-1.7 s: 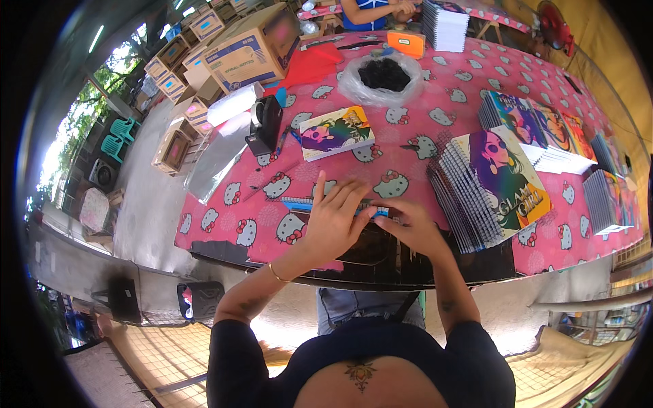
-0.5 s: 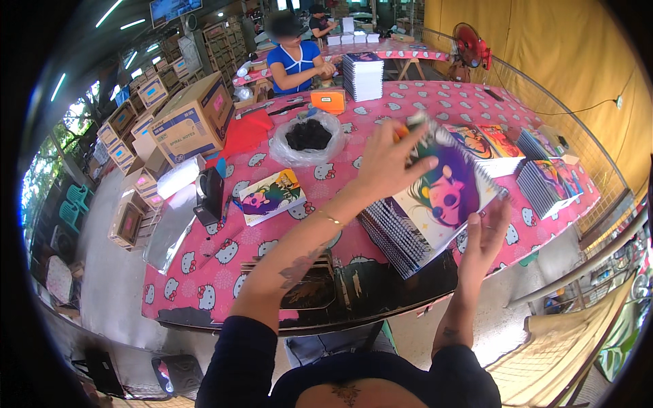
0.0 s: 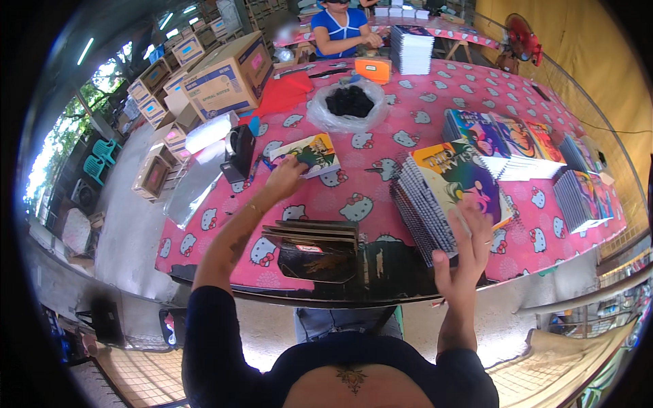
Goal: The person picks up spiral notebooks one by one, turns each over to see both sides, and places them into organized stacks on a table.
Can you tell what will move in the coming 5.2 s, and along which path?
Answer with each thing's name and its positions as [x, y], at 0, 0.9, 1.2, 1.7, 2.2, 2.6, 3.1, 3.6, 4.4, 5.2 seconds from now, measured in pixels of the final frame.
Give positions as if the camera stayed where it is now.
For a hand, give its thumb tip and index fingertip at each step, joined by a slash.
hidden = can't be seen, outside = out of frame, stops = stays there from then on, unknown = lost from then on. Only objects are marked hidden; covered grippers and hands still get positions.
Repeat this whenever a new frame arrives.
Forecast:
Glam Girl spiral notebook: [305, 155] [303, 163] [325, 204] [310, 227] [301, 228] [303, 236] [297, 228] [322, 228] [318, 226] [307, 229]
blue and pink notebook cover: hidden hidden [286, 160] [286, 160] [303, 160] [266, 209] [293, 229] [317, 231] hidden hidden
left hand: [311, 172]/[311, 164] [292, 157]/[293, 150] [312, 177]/[314, 170] [302, 207]/[303, 192] [286, 173]/[293, 164] [242, 189]/[248, 171] [279, 242]/[278, 220] [263, 200]/[257, 187] [269, 224]/[269, 215] [256, 230]/[254, 220]
right hand: [428, 245]/[445, 212] [355, 244]/[354, 217] [363, 230]/[373, 208] [348, 239]/[354, 217] [344, 240]/[344, 223] [345, 239]/[342, 227] [342, 244]/[345, 217] [358, 231]/[373, 203] [288, 226]/[287, 215] [287, 241]/[288, 229]

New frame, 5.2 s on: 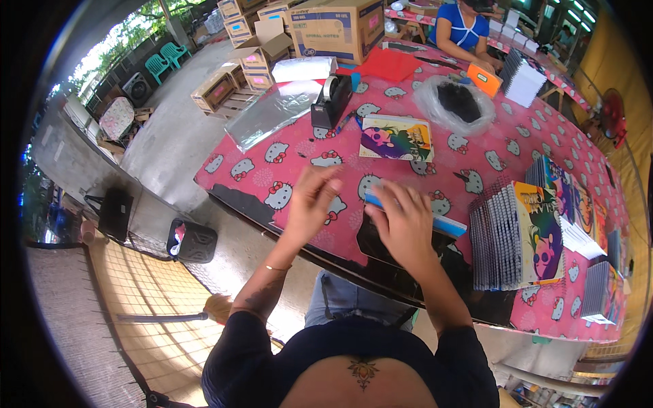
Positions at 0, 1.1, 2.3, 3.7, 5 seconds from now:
Glam Girl spiral notebook: [416, 214] [412, 211] [414, 218] [387, 209] [461, 198]
left hand: [340, 188]/[340, 176] [384, 208]/[378, 171] [397, 219]/[396, 174] [413, 256]/[426, 212] [444, 185]/[461, 177]
right hand: [368, 211]/[376, 201] [394, 202]/[394, 197] [408, 220]/[411, 193] [425, 233]/[425, 222] [546, 286]/[560, 278]

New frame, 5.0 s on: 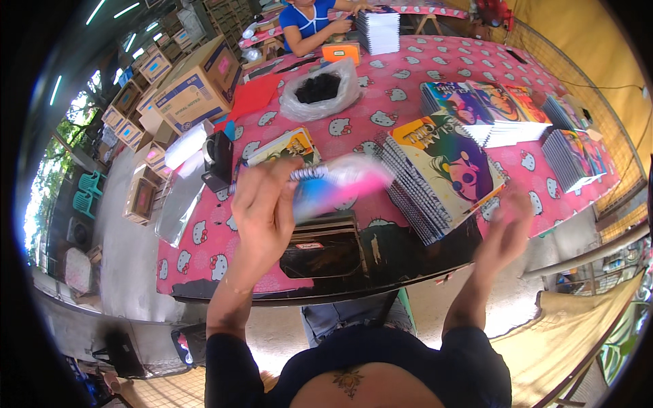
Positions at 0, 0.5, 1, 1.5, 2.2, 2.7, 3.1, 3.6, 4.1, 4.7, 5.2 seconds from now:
Glam Girl spiral notebook: [324, 188] [453, 161] [441, 154] stops
left hand: [299, 190]/[306, 173] [412, 175]/[424, 157] [307, 173]/[309, 149] [308, 167]/[309, 154] [305, 164]/[304, 152] [308, 165]/[310, 151] [305, 170]/[308, 152] [305, 180]/[311, 163] [283, 180]/[281, 160] [254, 230]/[245, 210] [259, 266]/[245, 248]
right hand: [484, 204]/[493, 186] [522, 193]/[525, 179] [395, 263]/[396, 255] [392, 264]/[390, 256] [392, 266]/[389, 258] [392, 266]/[390, 258] [391, 265]/[389, 258] [393, 265]/[390, 257] [395, 263]/[394, 254] [407, 264]/[414, 245] [414, 269]/[424, 248]

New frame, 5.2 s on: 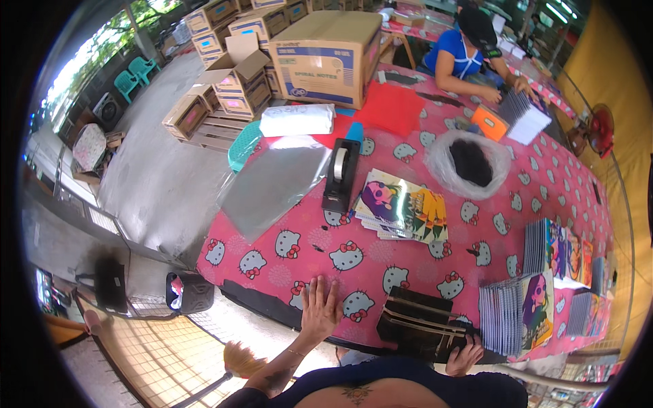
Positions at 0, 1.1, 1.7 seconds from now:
right hand: [456, 348]/[470, 336] [461, 339]/[473, 329] [474, 331]/[483, 321]

